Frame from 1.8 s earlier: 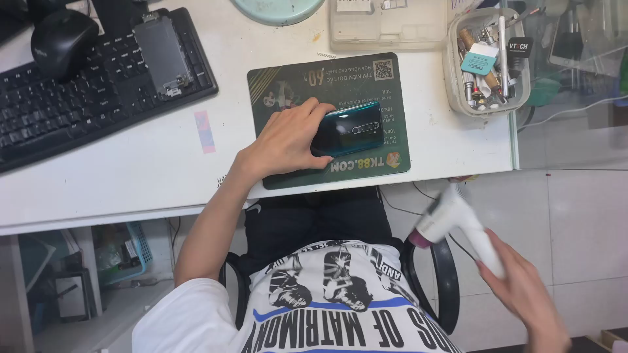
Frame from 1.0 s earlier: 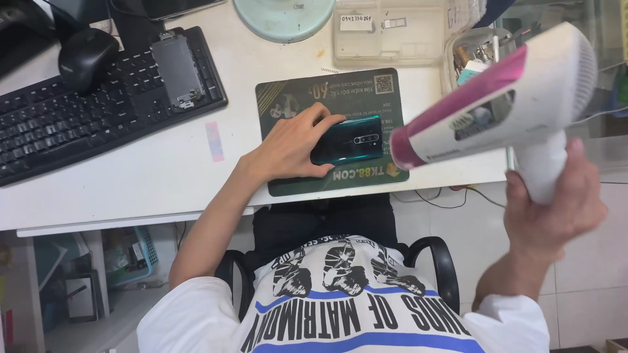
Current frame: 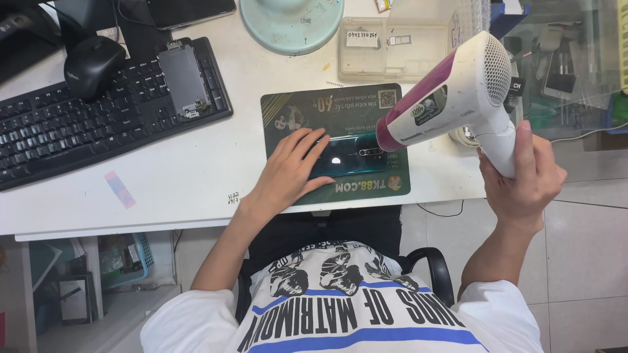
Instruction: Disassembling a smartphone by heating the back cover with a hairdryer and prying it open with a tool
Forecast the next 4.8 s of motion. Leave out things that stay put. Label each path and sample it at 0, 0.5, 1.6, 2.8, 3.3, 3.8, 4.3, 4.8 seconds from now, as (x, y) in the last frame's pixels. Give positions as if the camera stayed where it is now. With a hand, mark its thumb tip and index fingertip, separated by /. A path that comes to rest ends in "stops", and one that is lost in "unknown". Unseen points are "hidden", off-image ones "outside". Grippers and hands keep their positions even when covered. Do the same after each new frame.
white and pink hairdryer: (464, 96) (472, 98) (452, 103) (446, 103) (440, 102) (495, 96) (452, 99) (420, 98)
left hand: (334, 180)/(327, 137) (336, 179)/(336, 142) (311, 170)/(316, 157) (340, 176)/(342, 139) (342, 176)/(348, 139) (340, 179)/(339, 150) (341, 178)/(335, 144) (320, 178)/(312, 145)
right hand: (484, 142)/(525, 128) (492, 145)/(533, 131) (481, 145)/(518, 131) (478, 147)/(512, 130) (472, 144)/(505, 130) (507, 144)/(557, 129) (476, 146)/(517, 129) (458, 143)/(489, 124)

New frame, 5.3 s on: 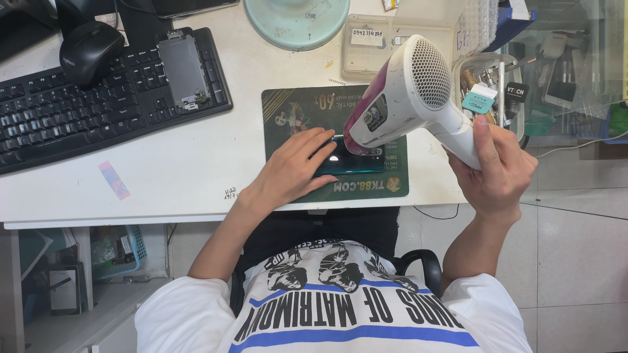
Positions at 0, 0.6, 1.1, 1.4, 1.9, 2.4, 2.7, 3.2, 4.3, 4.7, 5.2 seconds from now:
white and pink hairdryer: (409, 96) (452, 95) (426, 96) (415, 91) (418, 93) (434, 93) (434, 95) (423, 93) (427, 91) (434, 91) (441, 89)
left hand: (335, 179)/(333, 145) (331, 177)/(324, 135) (354, 177)/(355, 141) (349, 173)/(353, 140) (329, 180)/(328, 143) (308, 179)/(310, 141) (321, 176)/(320, 134) (343, 176)/(339, 130) (336, 175)/(335, 141) (337, 177)/(332, 141) (335, 171)/(320, 160)
right hand: (448, 139)/(480, 122) (484, 141)/(525, 126) (462, 142)/(497, 122) (452, 136)/(487, 118) (458, 139)/(491, 120) (469, 141)/(506, 122) (468, 143)/(506, 123) (462, 140)/(496, 121) (461, 139)/(499, 120) (465, 140)/(504, 120) (469, 140)/(511, 121)

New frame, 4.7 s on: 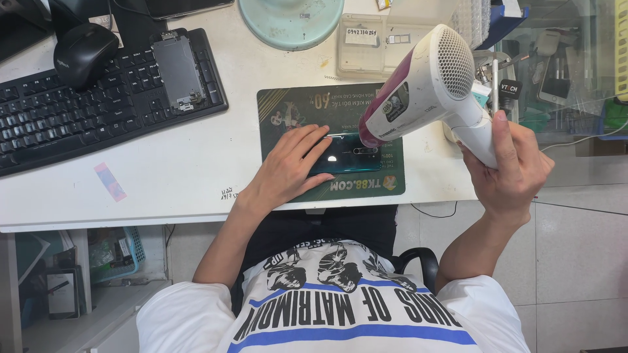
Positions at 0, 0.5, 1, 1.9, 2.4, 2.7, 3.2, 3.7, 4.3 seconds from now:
left hand: (334, 176)/(329, 140) (333, 170)/(317, 159) (336, 173)/(331, 144) (336, 170)/(332, 146) (336, 171)/(335, 141) (335, 170)/(329, 148) (336, 168)/(334, 140) (337, 170)/(331, 134) (333, 164)/(308, 169)

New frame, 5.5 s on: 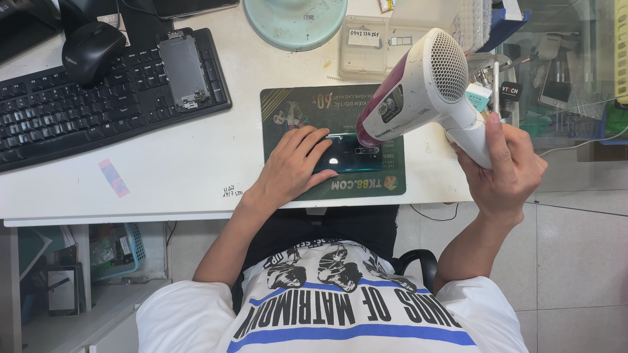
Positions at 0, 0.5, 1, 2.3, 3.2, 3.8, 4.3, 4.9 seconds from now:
white and pink hairdryer: (422, 90) (419, 90) (435, 81) (423, 83) (434, 82) (435, 83) (433, 85) (430, 85)
left hand: (338, 171)/(327, 141) (337, 170)/(327, 142) (331, 161)/(322, 158) (334, 165)/(319, 166) (336, 167)/(326, 158) (334, 169)/(307, 179) (333, 162)/(322, 158) (337, 168)/(332, 139)

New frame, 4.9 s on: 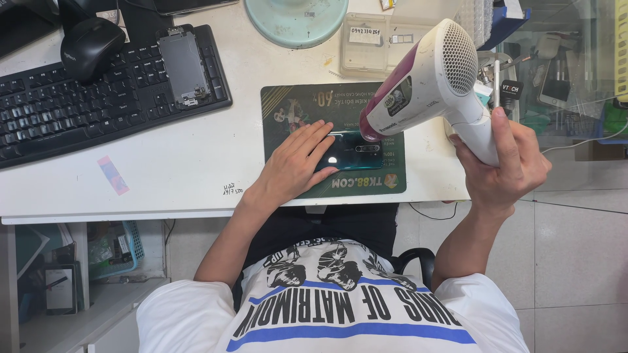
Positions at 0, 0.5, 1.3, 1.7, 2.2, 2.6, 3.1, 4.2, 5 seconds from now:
white and pink hairdryer: (432, 83) (446, 83) (441, 83) (397, 88) (389, 84) (420, 79) (462, 77) (618, 288) (514, 226)
left hand: (338, 167)/(333, 138) (340, 166)/(333, 143) (332, 169)/(325, 139) (318, 170)/(307, 136) (320, 170)/(314, 137) (330, 169)/(321, 137) (375, 169)/(379, 135) (331, 172)/(323, 136) (329, 170)/(327, 138)
right hand: (453, 130)/(499, 114) (465, 127)/(511, 114) (462, 126)/(506, 113) (424, 125)/(460, 112) (421, 122)/(452, 103) (451, 120)/(482, 107) (488, 118)/(529, 106) (620, 288)/outside (469, 190)/(465, 198)

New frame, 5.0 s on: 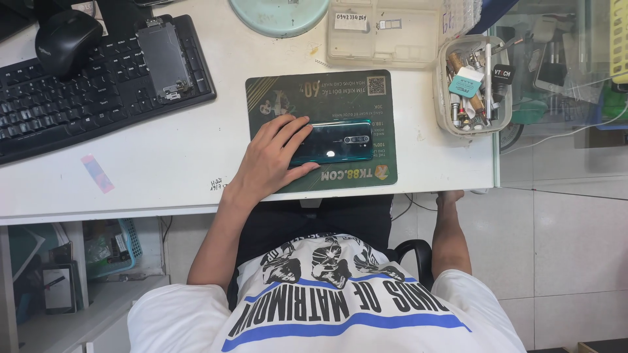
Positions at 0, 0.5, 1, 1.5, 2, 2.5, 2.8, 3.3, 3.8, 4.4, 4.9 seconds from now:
white and pink hairdryer: (508, 215) (475, 196) (461, 196) (433, 197) stops
teal green smartphone: (329, 143) (329, 143) (329, 143) (328, 142) (329, 146) (328, 121) (311, 117) (332, 126) (327, 136) stops
teal-handled pry tool: (465, 83) (465, 83) (465, 83) (465, 83) (456, 82) (475, 106) (411, 111) (366, 124) (360, 120) (354, 133) (338, 134)
left hand: (315, 162)/(312, 129) (317, 158)/(313, 126) (320, 162)/(317, 124) (314, 167)/(316, 122) (318, 174)/(314, 126) (327, 151)/(304, 117) (320, 131)/(309, 108) (327, 126)/(316, 112) (318, 152)/(307, 130) (321, 145)/(321, 115) (320, 144)/(315, 115)
right hand: (465, 180)/(461, 188) (453, 176)/(452, 187) (445, 187)/(443, 192) (421, 214)/(413, 206) (458, 99)/(463, 73) (459, 105)/(465, 103) (397, 123)/(420, 94) (358, 123)/(364, 123) (357, 116)/(358, 117) (346, 131)/(350, 129) (345, 127)/(336, 133)

